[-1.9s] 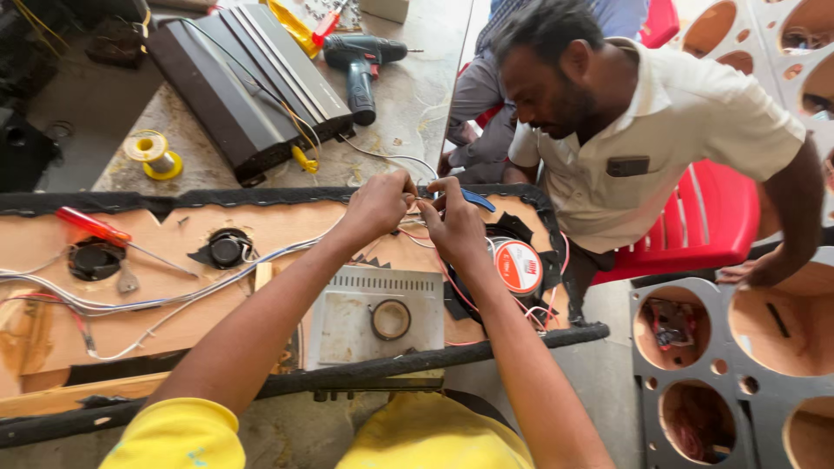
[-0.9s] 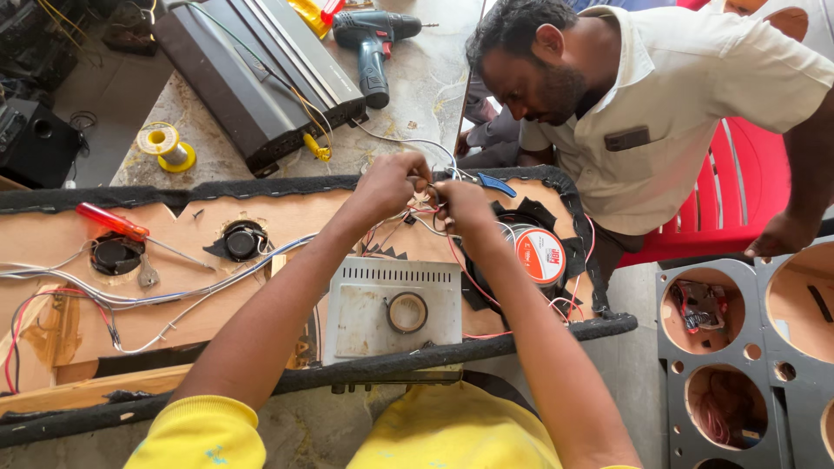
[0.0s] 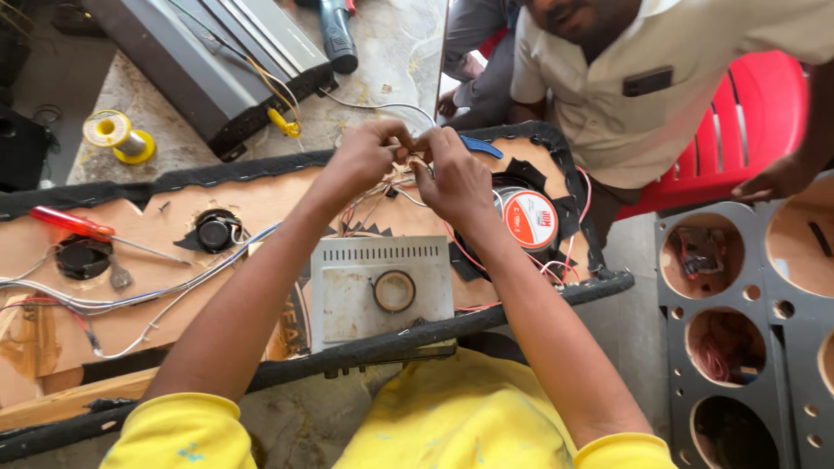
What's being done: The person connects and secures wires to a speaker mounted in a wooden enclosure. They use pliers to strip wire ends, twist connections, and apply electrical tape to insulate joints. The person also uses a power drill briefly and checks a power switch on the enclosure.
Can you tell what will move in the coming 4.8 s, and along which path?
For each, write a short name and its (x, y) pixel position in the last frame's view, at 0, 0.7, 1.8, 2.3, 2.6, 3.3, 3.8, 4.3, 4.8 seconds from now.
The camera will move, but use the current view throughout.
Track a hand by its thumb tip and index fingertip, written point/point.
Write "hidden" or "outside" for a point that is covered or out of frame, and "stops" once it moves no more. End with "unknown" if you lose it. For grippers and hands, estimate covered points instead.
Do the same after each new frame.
roll of black electrical tape: (394, 290) (394, 290) (406, 155) (398, 144) (407, 147) (407, 151) (402, 124) (411, 140) (411, 153)
bunch of thin speaker wires: (409, 158) (412, 151) (390, 155) (393, 154) (401, 151) (405, 143) (396, 144) (405, 151) (410, 155)
left hand: (399, 150)/(408, 146) (406, 148)/(405, 142) (378, 138)/(377, 116) (388, 122)/(394, 127) (402, 132)/(400, 136) (405, 141)/(410, 129) (410, 156)/(413, 138) (413, 154)/(398, 147) (409, 154)/(404, 141)
right hand: (416, 160)/(423, 149) (418, 153)/(429, 151) (424, 147)/(412, 150) (402, 148)/(413, 150) (399, 153)/(415, 150) (403, 155)/(419, 160) (426, 153)/(431, 133) (404, 150)/(422, 129) (417, 157)/(424, 149)

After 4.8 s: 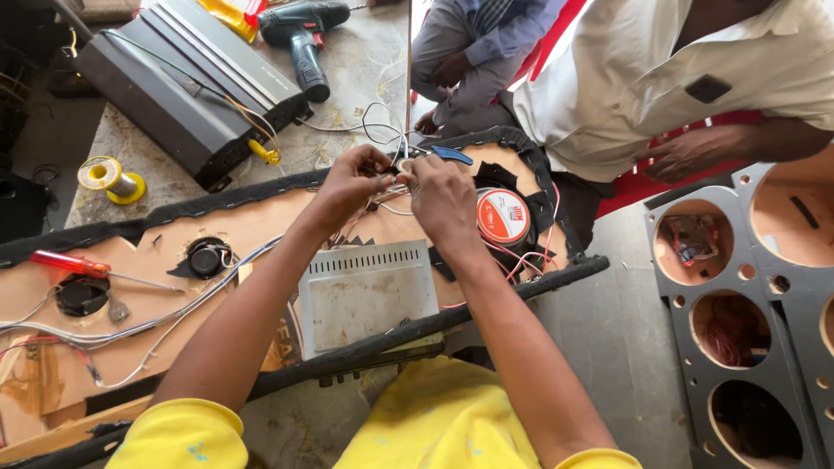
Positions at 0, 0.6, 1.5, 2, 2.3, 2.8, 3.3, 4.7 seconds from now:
roll of black electrical tape: (397, 171) (406, 153) (388, 163) (417, 151) (410, 151) (431, 158) hidden hidden
bunch of thin speaker wires: (397, 173) (404, 170) (389, 181) (418, 169) (406, 175) (412, 165) (418, 157) (378, 155)
left hand: (396, 172)/(391, 161) (403, 172)/(403, 167) (395, 173)/(397, 164) (409, 181)/(407, 163) (409, 175)/(405, 167) (406, 168)/(408, 164) (414, 119)/(411, 146) (355, 116)/(352, 103)
right hand: (404, 174)/(410, 166) (416, 160)/(419, 153) (405, 166)/(407, 156) (424, 173)/(413, 156) (412, 161)/(424, 143) (413, 165)/(421, 159) (418, 176)/(427, 161) (429, 331)/(421, 316)

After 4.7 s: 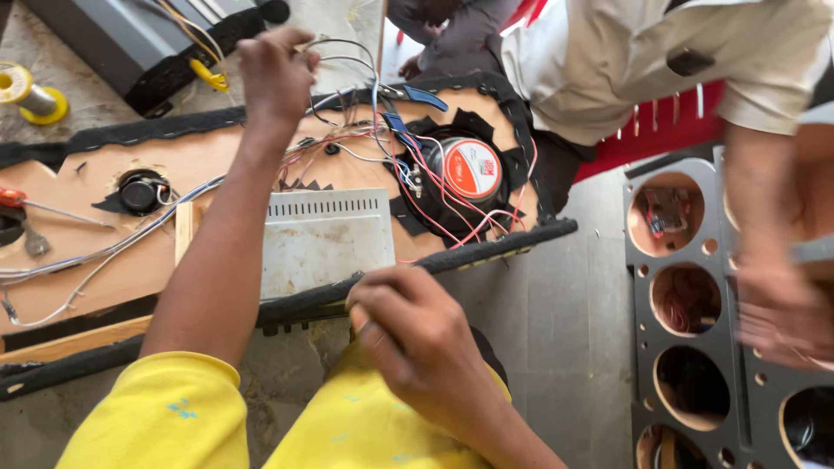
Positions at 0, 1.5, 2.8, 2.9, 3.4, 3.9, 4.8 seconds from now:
roll of black electrical tape: hidden (473, 157) (459, 161) (446, 164) (450, 171) stops
bunch of thin speaker wires: (341, 99) hidden (330, 127) (340, 134) (336, 136) (345, 132) (327, 107)
right hand: (363, 314)/(355, 296) (440, 179)/(458, 145) (448, 162)/(451, 141) (427, 157)/(426, 142) (346, 128)/(345, 128) (355, 104)/(349, 115) (331, 83)/(332, 93)

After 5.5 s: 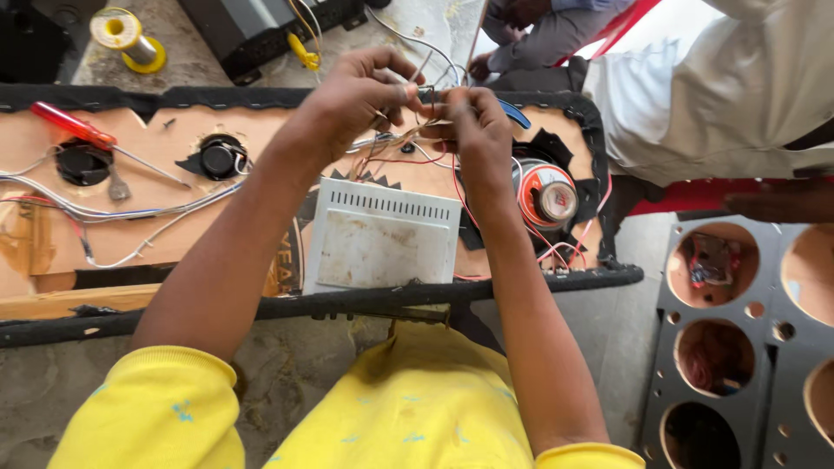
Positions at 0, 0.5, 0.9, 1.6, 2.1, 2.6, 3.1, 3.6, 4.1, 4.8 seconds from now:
blue-handled wire stripper pliers: (511, 112) (494, 105) (488, 119) (419, 142) (430, 145) (460, 104) (439, 129) (447, 137) (453, 129) (461, 118)
bunch of thin speaker wires: (427, 111) (420, 105) (396, 106) (408, 106) (416, 113) (426, 101) (419, 118) (435, 119) (438, 127) (446, 106)
left hand: (415, 90)/(417, 82) (400, 87)/(392, 114) (380, 71)/(369, 53) (395, 91)/(392, 73) (405, 102)/(401, 87) (419, 108)/(415, 97) (417, 90)/(419, 101) (436, 116)/(431, 104) (450, 135)/(422, 128) (442, 95)/(430, 101)
right hand: (461, 100)/(457, 99) (476, 112)/(500, 96) (464, 105)/(471, 90) (406, 151)/(419, 146) (416, 149)/(432, 145) (438, 119)/(444, 113) (434, 150)/(432, 147) (454, 145)/(454, 129) (442, 145)/(444, 135) (452, 133)/(461, 123)

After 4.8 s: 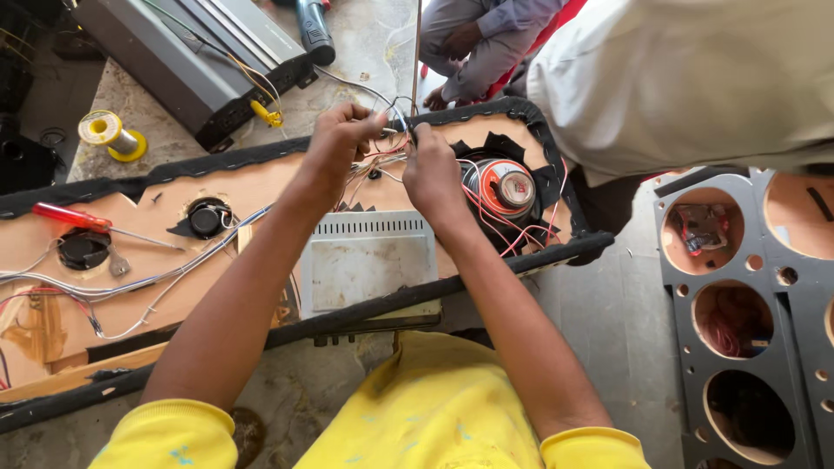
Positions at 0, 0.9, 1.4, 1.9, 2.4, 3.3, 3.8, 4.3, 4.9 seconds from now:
blue-handled wire stripper pliers: (412, 134) (400, 143) (405, 158) (401, 203) (397, 248) stops
bunch of thin speaker wires: (395, 126) (391, 135) (393, 141) (365, 134) (385, 135) (365, 131) (361, 129) (368, 131) (354, 146)
left hand: (388, 117)/(381, 126) (386, 135)/(380, 130) (412, 155)/(371, 142) (351, 105)/(315, 96) (348, 132)/(339, 123) (347, 104)/(355, 103) (351, 99)/(355, 100) (356, 124)/(354, 133) (353, 147)/(350, 154)
right hand: (408, 150)/(414, 140) (402, 157)/(405, 144) (405, 163)/(408, 156) (370, 194)/(385, 177) (396, 119)/(406, 117) (386, 120)/(385, 120) (378, 124)/(379, 125) (386, 125)/(370, 109) (365, 145)/(357, 137)

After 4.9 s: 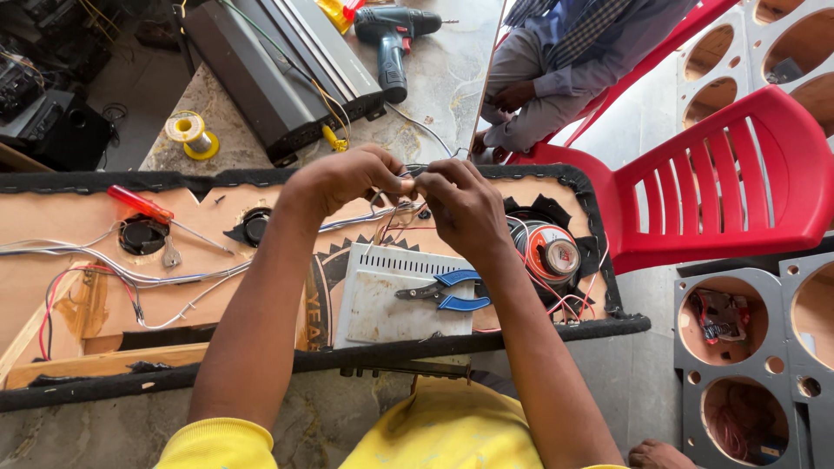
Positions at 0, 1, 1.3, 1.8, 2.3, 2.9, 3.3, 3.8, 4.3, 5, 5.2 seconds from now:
bunch of thin speaker wires: (414, 186) (436, 176) (437, 166) stops
left hand: (411, 186)/(406, 192) (431, 161)/(431, 161) (430, 162)/(429, 165) stops
right hand: (427, 189)/(423, 181) (438, 181)/(447, 174) (438, 178)/(447, 175) (446, 179)/(451, 170) (453, 179)/(451, 166) (455, 179)/(461, 167) (455, 166)/(443, 174) (458, 165)/(450, 181) (457, 167)/(445, 181) (456, 169)/(462, 168) (448, 175)/(451, 175)

